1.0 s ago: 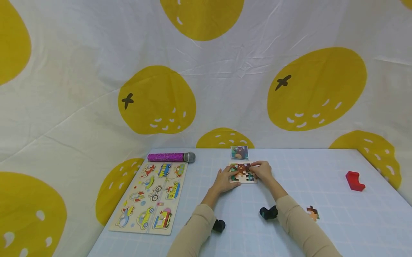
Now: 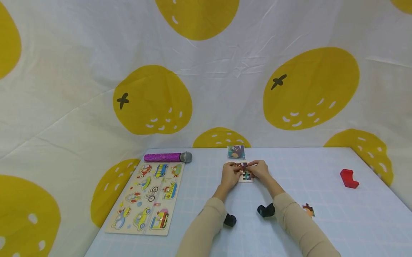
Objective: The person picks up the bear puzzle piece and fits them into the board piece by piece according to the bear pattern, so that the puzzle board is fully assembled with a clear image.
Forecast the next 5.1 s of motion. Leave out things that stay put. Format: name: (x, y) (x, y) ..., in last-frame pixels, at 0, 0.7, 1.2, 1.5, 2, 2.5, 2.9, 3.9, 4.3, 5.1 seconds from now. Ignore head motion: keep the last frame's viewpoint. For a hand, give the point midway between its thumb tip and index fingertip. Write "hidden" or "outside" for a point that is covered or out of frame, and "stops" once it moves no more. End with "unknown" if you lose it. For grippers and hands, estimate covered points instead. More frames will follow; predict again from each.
left hand: (241, 171) (241, 173) (241, 174) (241, 174) (242, 174) (242, 174) (244, 176) (248, 178) (246, 179) (245, 177)
right hand: (248, 168) (248, 169) (248, 170) (247, 171) (247, 170) (247, 174) (247, 174) (249, 178) (249, 178) (269, 181)

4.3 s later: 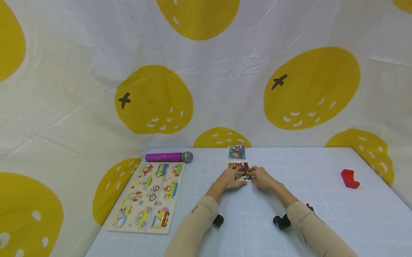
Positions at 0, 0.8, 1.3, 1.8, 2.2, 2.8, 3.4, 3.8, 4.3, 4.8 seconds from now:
brown and orange bear puzzle piece: (310, 208) (310, 208) (310, 208) (309, 211) (307, 209) (269, 153) (258, 144) (255, 143) (252, 144) (251, 145)
left hand: (247, 178) (245, 176) (236, 176) stops
right hand: (249, 177) (269, 181) (312, 206) (310, 213) (309, 208) (272, 153) (260, 144) (254, 141) (254, 144) (252, 143)

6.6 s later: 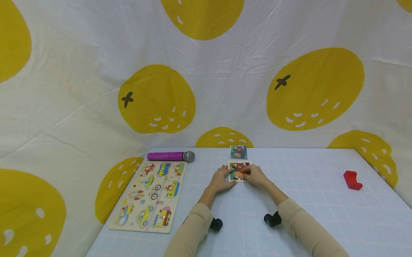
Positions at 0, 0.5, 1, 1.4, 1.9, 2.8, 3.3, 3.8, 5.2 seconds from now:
right hand: (242, 176) (238, 178) (238, 177) (237, 177) (237, 179) (237, 181) (239, 182) (239, 181) (246, 183)

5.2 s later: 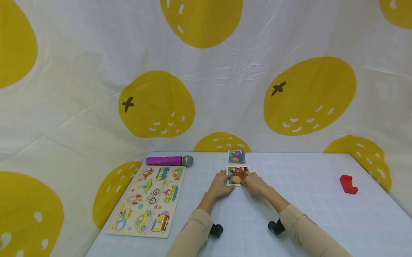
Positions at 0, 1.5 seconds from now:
left hand: (233, 182) (239, 188)

